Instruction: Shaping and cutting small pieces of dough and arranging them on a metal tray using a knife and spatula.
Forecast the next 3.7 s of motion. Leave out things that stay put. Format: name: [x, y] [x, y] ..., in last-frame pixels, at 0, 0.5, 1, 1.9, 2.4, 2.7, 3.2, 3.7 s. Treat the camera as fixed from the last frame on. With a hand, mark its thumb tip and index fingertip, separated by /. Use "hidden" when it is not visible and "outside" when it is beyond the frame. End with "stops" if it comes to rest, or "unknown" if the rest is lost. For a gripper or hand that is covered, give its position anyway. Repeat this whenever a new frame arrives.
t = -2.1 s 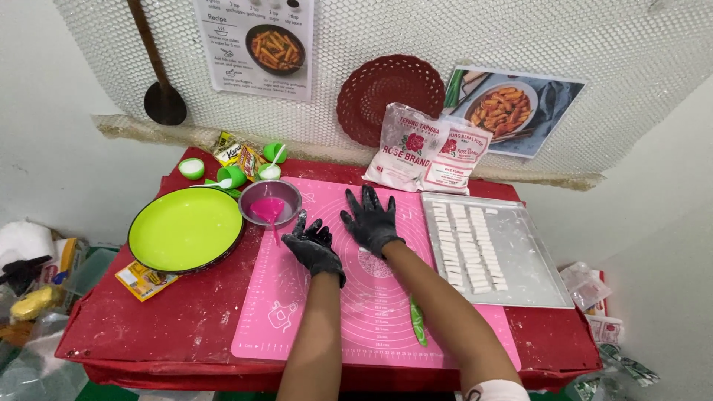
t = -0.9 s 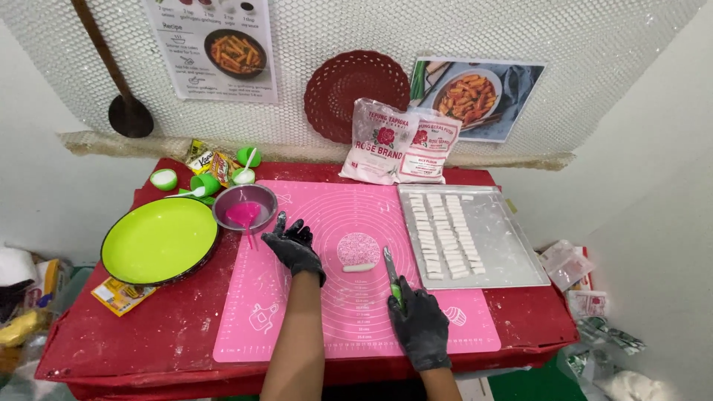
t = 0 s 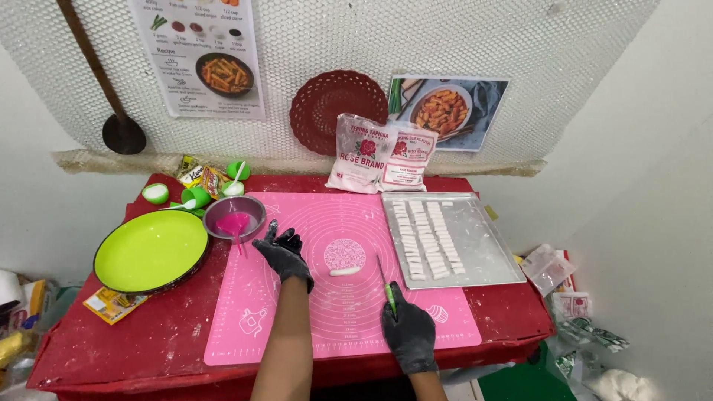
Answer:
green-handled knife: [387, 288] [388, 289] [370, 291] [375, 279] [361, 251] [368, 274] stops
rolled white dough strip: [345, 271] [345, 271] [345, 271] [345, 271] [345, 271] [340, 282] [342, 282] [377, 255]
left hand: [253, 244]/[275, 221] [256, 241]/[278, 220] [258, 238]/[281, 219] [259, 238]/[280, 220] [260, 232]/[278, 223] [259, 231]/[278, 220] [268, 229]/[280, 220] [275, 226]/[286, 219]
right hand: [386, 305]/[392, 282] [385, 306]/[394, 283] [367, 311]/[375, 285] [372, 295]/[380, 271] [346, 282]/[340, 261] [345, 291]/[344, 265] [342, 288]/[342, 277] [379, 255]/[376, 246]

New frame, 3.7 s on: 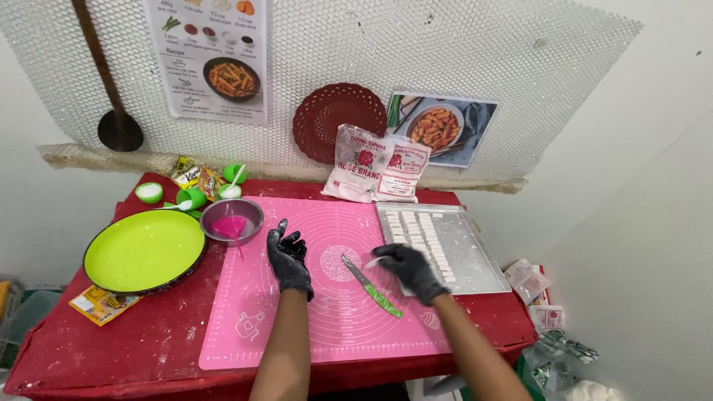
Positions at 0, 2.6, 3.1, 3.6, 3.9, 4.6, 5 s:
green-handled knife: [370, 287] [370, 287] [370, 287] [370, 287] [370, 287] [353, 270] [429, 234]
rolled white dough strip: [375, 262] [439, 217] stops
right hand: [378, 261]/[374, 253] [440, 220]/[443, 215] [444, 222]/[449, 217] [449, 219]/[445, 211] [449, 213]/[445, 206] [365, 296]/[354, 270] [430, 239]/[427, 234]

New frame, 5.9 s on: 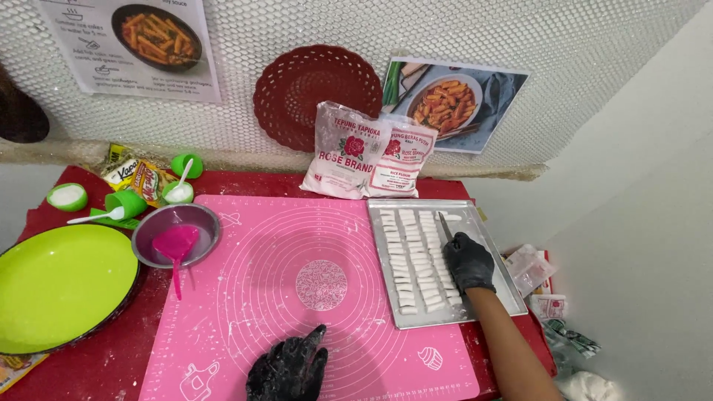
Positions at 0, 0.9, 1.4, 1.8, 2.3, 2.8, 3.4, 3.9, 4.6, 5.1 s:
green-handled knife: [449, 236] [450, 237] [481, 240] [470, 219] [471, 210] [472, 206] [474, 209] [486, 221] [459, 233] [459, 234]
right hand: [451, 245]/[454, 251] [454, 243]/[457, 252] [480, 248]/[479, 255] [471, 228]/[468, 224] [459, 216]/[458, 214] [465, 215]/[461, 215] [461, 217]/[460, 220] [487, 224]/[486, 225] [462, 238]/[464, 232] [460, 236]/[463, 236]

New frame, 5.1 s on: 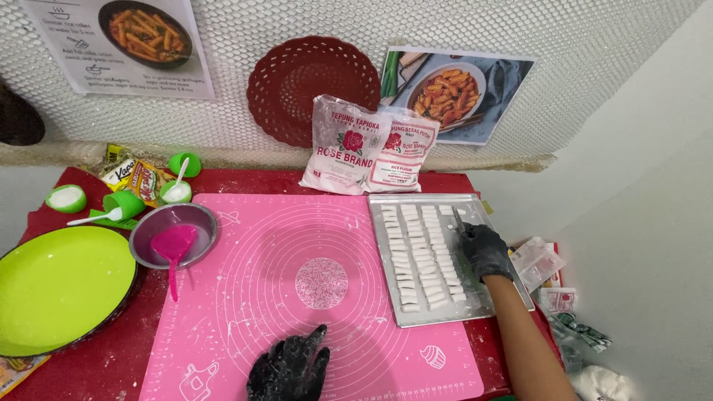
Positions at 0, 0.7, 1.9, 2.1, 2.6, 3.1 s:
green-handled knife: [462, 228] [459, 228] [483, 243] [488, 271] stops
right hand: [464, 231]/[467, 230] [463, 235]/[460, 234] [484, 250]/[481, 244] [476, 231]/[471, 224] [456, 213]/[457, 210] [455, 217]/[460, 213]

